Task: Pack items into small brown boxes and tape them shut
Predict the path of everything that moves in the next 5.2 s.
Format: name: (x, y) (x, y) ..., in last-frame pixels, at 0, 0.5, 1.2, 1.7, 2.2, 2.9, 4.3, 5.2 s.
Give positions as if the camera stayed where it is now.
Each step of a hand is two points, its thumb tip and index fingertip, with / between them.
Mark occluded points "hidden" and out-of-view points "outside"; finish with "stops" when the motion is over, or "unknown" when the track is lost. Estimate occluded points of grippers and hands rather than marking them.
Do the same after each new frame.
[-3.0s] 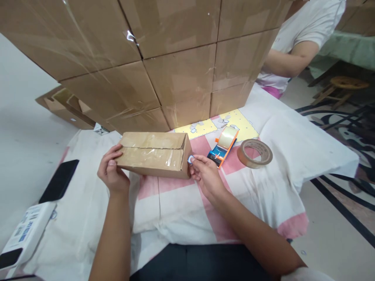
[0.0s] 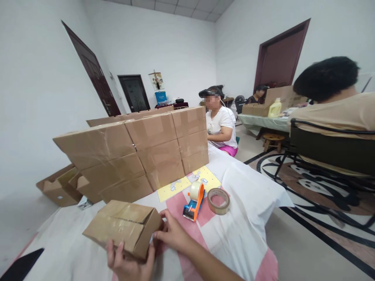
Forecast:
small taped brown box: (123, 228) (124, 228) (123, 228) (127, 220) (177, 172) (226, 156) (221, 148) (217, 148)
left hand: (153, 241)/(122, 242) (152, 243)/(122, 241) (154, 242)/(124, 240) (154, 240)/(125, 239) (196, 201)/(176, 188) (229, 167)/(223, 153) (222, 154)/(222, 154) (210, 155)/(212, 157)
right hand: (154, 239)/(157, 221) (154, 244)/(157, 221) (153, 240)/(155, 221) (155, 239)/(159, 223) (194, 197)/(199, 188) (232, 169)/(236, 166) (231, 170)/(233, 169) (232, 169)/(235, 176)

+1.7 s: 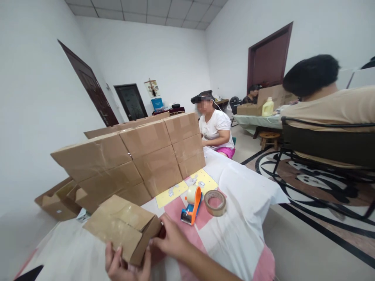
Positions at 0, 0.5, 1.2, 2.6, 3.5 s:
small taped brown box: (123, 228) (168, 177) (220, 158) (215, 150) (210, 151)
left hand: (152, 247)/(123, 247) (188, 204)/(168, 192) (224, 168)/(217, 156) (217, 156)/(216, 157) (204, 159)/(206, 160)
right hand: (152, 245)/(156, 229) (188, 200)/(192, 192) (227, 170)/(231, 167) (226, 172)/(228, 171) (227, 171)/(230, 177)

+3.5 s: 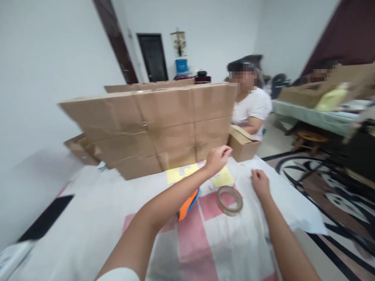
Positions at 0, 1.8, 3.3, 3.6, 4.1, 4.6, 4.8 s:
small brown box with loose flaps: hidden hidden hidden hidden (156, 242) (165, 238) (162, 245)
green and white tube: (102, 164) (102, 164) (124, 190) (164, 213) (226, 212) (130, 267) (144, 260)
right hand: (252, 170)/(253, 177) (82, 167)/(93, 156) (129, 189)/(134, 180) (167, 222)/(165, 202) (209, 248)/(217, 194) outside/(131, 264) (154, 249)/(144, 242)

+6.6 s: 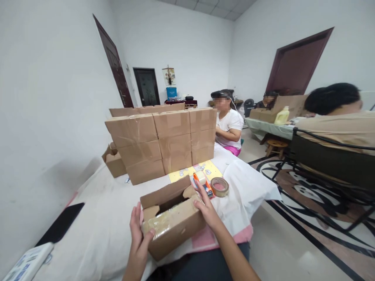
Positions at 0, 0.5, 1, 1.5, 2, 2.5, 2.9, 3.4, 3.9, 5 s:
small brown box with loose flaps: (173, 218) (174, 223) (174, 224) (174, 224) (174, 225) (174, 224) (169, 212) (166, 206) stops
orange and blue tape dispenser: (203, 183) (203, 183) (203, 183) (203, 183) (203, 183) (203, 183) (203, 183) (202, 180) (200, 187) (217, 178)
left hand: (151, 224)/(135, 207) (148, 229)/(151, 219) (149, 229)/(153, 221) (149, 230)/(154, 222) (151, 229)/(154, 223) (154, 235)/(155, 218) (151, 225)/(151, 212) (150, 216)/(147, 204) (149, 217)/(146, 205) (222, 223)/(220, 222)
right hand: (195, 202)/(196, 181) (195, 203)/(191, 193) (196, 202)/(191, 198) (196, 200)/(191, 198) (196, 200)/(191, 199) (197, 200)/(191, 197) (190, 192)/(185, 188) (194, 176)/(198, 166) (197, 179)/(202, 169) (218, 168)/(219, 160)

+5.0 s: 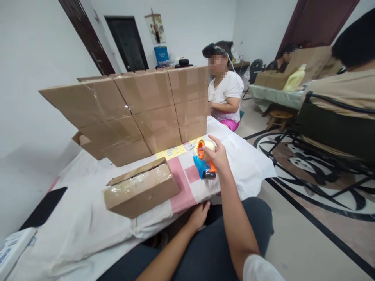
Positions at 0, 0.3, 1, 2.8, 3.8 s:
orange and blue tape dispenser: (205, 158) (202, 162) (198, 165) (184, 177) (190, 173)
left hand: (209, 202)/(209, 199) (207, 200)/(210, 201) (220, 212)/(220, 204) (189, 186)/(190, 183) (194, 190)/(192, 185)
right hand: (203, 149)/(207, 138) (198, 150)/(203, 141) (192, 151)/(199, 143) (181, 165)/(182, 169) (191, 156)/(188, 160)

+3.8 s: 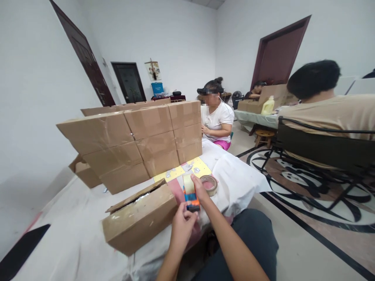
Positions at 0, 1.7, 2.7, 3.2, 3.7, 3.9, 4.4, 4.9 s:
left hand: (196, 210)/(193, 206) (196, 212)/(195, 212) (196, 212)/(196, 212) (193, 210)/(192, 212) (192, 209)/(186, 207) stops

